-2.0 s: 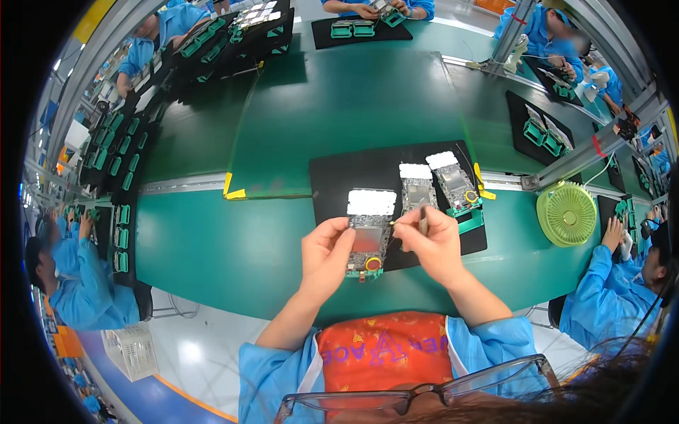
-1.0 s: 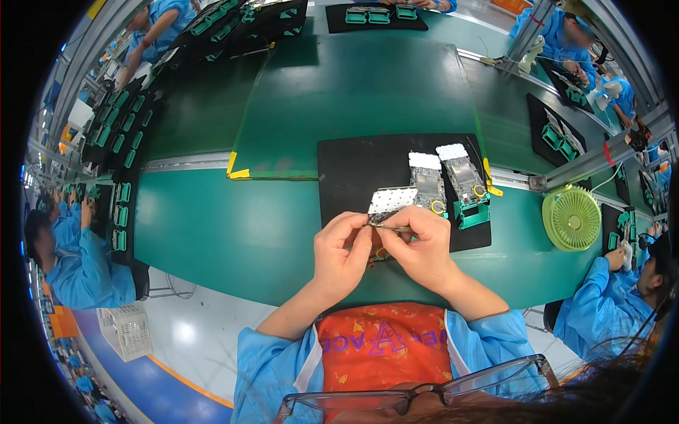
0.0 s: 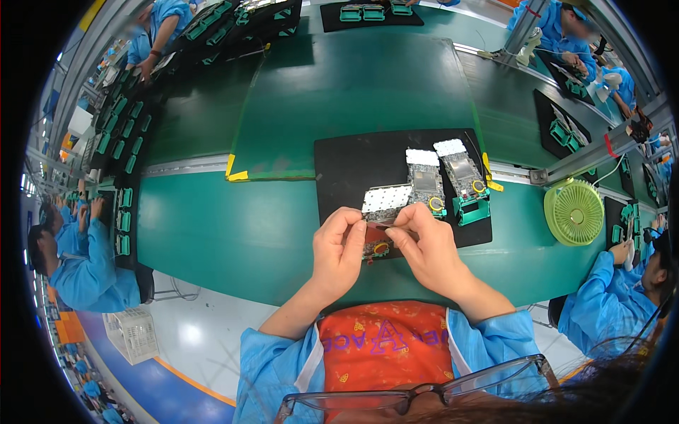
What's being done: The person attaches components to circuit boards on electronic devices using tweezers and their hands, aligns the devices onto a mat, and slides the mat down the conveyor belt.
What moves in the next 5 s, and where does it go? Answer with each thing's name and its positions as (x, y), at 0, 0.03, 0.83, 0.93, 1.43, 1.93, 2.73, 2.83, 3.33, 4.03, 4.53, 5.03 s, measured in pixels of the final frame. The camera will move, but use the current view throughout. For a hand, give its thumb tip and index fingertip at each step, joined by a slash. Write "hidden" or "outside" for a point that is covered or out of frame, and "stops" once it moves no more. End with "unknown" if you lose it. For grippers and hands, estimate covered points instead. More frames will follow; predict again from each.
metal tweezers: (390, 226) (390, 226) (466, 191) (472, 188) (495, 176) (457, 185) (438, 196) (417, 216) (396, 220) (392, 220) (393, 220) hidden
black mat: (401, 192) (401, 192) (401, 192) (401, 192) (403, 192) (361, 198) stops
circuit board device with green base: (382, 222) (382, 222) (391, 217) (386, 211) (356, 189) (299, 198) stops
circuit board device with green base: (425, 184) (425, 184) (425, 184) (425, 184) (425, 184) (369, 201) (371, 219) (376, 218) (383, 219) (383, 219) (386, 218) (390, 218)
left hand: (361, 222)/(363, 225) (360, 222)/(362, 225) (379, 215)/(373, 220) (369, 201)/(365, 205) (368, 196)/(357, 163) (358, 200)/(342, 174) (355, 216)/(360, 207) (359, 215)/(365, 208) (367, 221)/(374, 216) (366, 213)/(370, 220) (370, 214)/(372, 221) (376, 213)/(369, 220)
right hand: (392, 230)/(402, 223) (390, 230)/(401, 224) (400, 224)/(411, 220) (411, 215)/(419, 211) (496, 180)/(495, 184) (453, 191)/(458, 192) (410, 199)/(414, 203) (395, 217)/(399, 219) (383, 219)/(386, 216) (391, 223)/(398, 213) (396, 223)/(408, 215) (395, 225)/(409, 218)

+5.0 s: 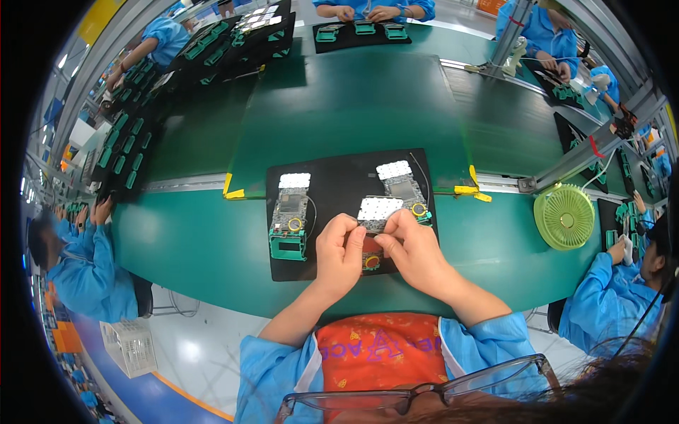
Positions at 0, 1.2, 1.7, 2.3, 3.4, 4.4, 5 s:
metal tweezers: hidden (515, 203) (520, 216) stops
black mat: (349, 214) (349, 214) (349, 214) (349, 214) (349, 214) (352, 214) (404, 182)
circuit board device with green base: (375, 231) (336, 205) stops
circuit board device with green base: (404, 194) (404, 203) (408, 227) (416, 225) (414, 223) (565, 141) (565, 141)
left hand: (362, 227)/(356, 234) (396, 206)/(394, 182) (388, 222)/(392, 215) (401, 227)/(405, 222) (407, 232)/(408, 229) (271, 235)/(258, 224) (337, 222)/(327, 203)
right hand: (381, 238)/(394, 231) (514, 209)/(522, 197) (449, 194)/(445, 192) (414, 228)/(418, 228) (418, 231)/(422, 232) (373, 293)/(372, 292) (377, 248)/(369, 236)

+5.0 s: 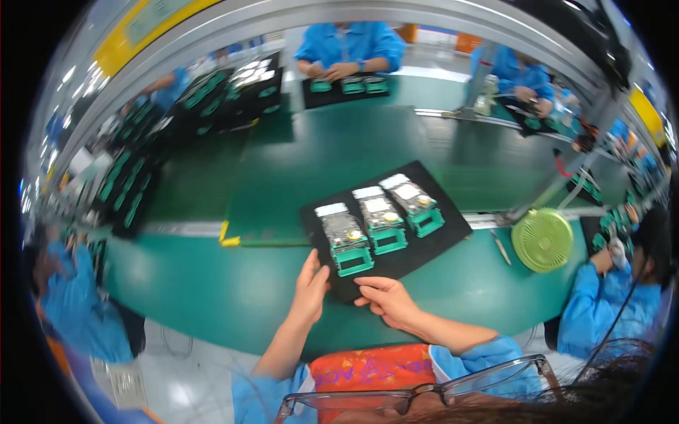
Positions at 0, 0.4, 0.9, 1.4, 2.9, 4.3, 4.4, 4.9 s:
black mat: (384, 228) (426, 184) (504, 170) (514, 162) stops
black mat: (346, 90) (346, 90) (346, 90) (346, 90) (343, 173) (361, 256) (357, 257) (354, 252)
circuit board device with green base: (321, 86) (321, 86) (321, 86) (321, 86) (321, 86) (321, 86) (342, 255) (323, 285)
left hand: (324, 268)/(315, 251) (345, 279)/(347, 267) (342, 281)/(346, 272) (341, 279)/(345, 271) (357, 283)/(361, 280) (314, 248)/(299, 233) (325, 249)/(309, 233) (297, 283)/(300, 269)
right hand: (362, 290)/(354, 279) (412, 225)/(411, 212) (475, 184)/(480, 177) (365, 266)/(360, 261) (355, 257)/(350, 239) (445, 272)/(435, 266) (436, 264)/(427, 259) (339, 265)/(339, 264)

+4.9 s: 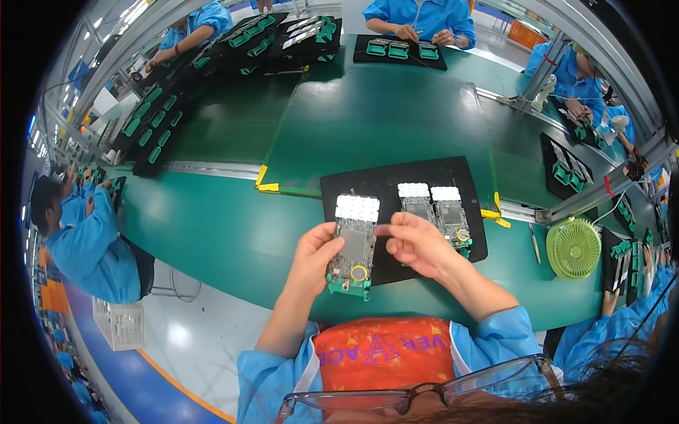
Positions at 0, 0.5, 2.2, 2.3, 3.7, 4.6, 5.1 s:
circuit board device with green base: (353, 245) (365, 251) (398, 218) (398, 218) (370, 223) (306, 237) (306, 237)
circuit board device with green base: (418, 210) (418, 210) (418, 210) (418, 210) (427, 217) (362, 240) (338, 217)
circuit board device with green base: (452, 220) (452, 220) (452, 220) (452, 220) (452, 220) (404, 238) (424, 216)
left hand: (341, 241)/(347, 227) (346, 254)/(351, 241) (374, 235)/(377, 230) (375, 235)/(377, 230) (346, 221)/(346, 207) (351, 239)/(338, 213) (325, 226)/(322, 207)
right hand: (391, 230)/(390, 228) (380, 226)/(381, 226) (391, 231)/(395, 231) (391, 232)/(395, 232) (424, 206)/(430, 193) (411, 224)/(419, 192) (407, 226)/(411, 218)

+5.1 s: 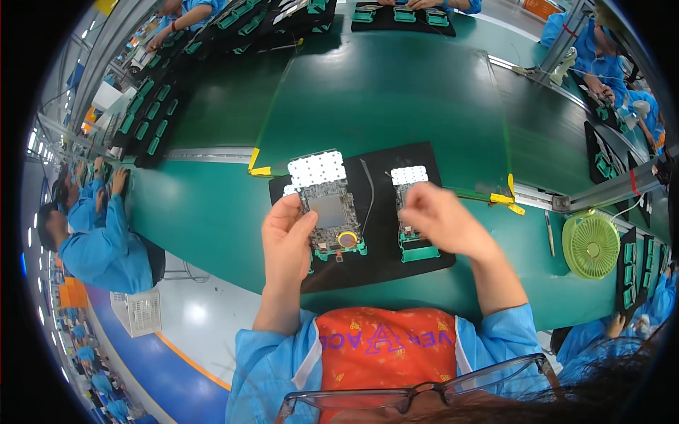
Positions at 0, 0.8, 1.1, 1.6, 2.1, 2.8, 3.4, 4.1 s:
circuit board device with green base: (328, 206) (377, 227) (375, 218) (389, 224) (387, 220) (390, 220) (343, 213) (343, 213)
left hand: (314, 215)/(310, 194) (359, 234)/(358, 221) (356, 223)/(358, 214) (371, 231)/(375, 224) (369, 232)/(370, 225) (371, 236)/(372, 229) (407, 225)/(387, 183) (393, 230)/(387, 185)
right hand: (407, 214)/(412, 205) (412, 185)/(406, 182) (394, 217)/(394, 214) (386, 231)/(390, 228) (386, 232)/(390, 227) (389, 233)/(395, 227) (448, 192)/(453, 177) (416, 179)/(411, 180)

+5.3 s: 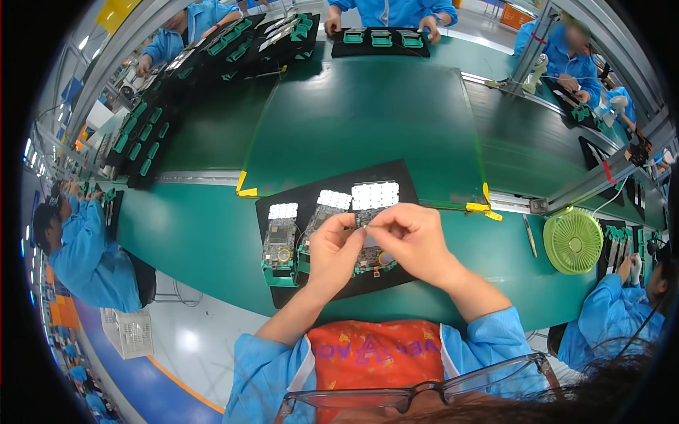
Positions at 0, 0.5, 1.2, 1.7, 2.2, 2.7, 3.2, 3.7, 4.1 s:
black mat: (342, 233) (342, 233) (342, 233) (342, 233) (345, 235) (380, 214) (506, 124) (517, 140) (518, 140)
circuit board device with green base: (375, 226) (382, 226) (386, 228) (384, 225) (529, 141) stops
left hand: (362, 232)/(363, 220) (366, 234)/(369, 225) (368, 234)/(367, 232) (367, 231)/(362, 210) (265, 256)/(252, 240) (248, 239)/(259, 221) (312, 242)/(322, 237) (327, 249)/(331, 239) (330, 249)/(332, 239)
right hand: (377, 227)/(378, 225) (380, 229)/(382, 228) (380, 232)/(385, 231) (416, 219)/(420, 212) (419, 230)/(421, 212) (458, 226)/(454, 193) (528, 182)/(539, 168) (518, 176)/(531, 175) (367, 178)/(378, 149)

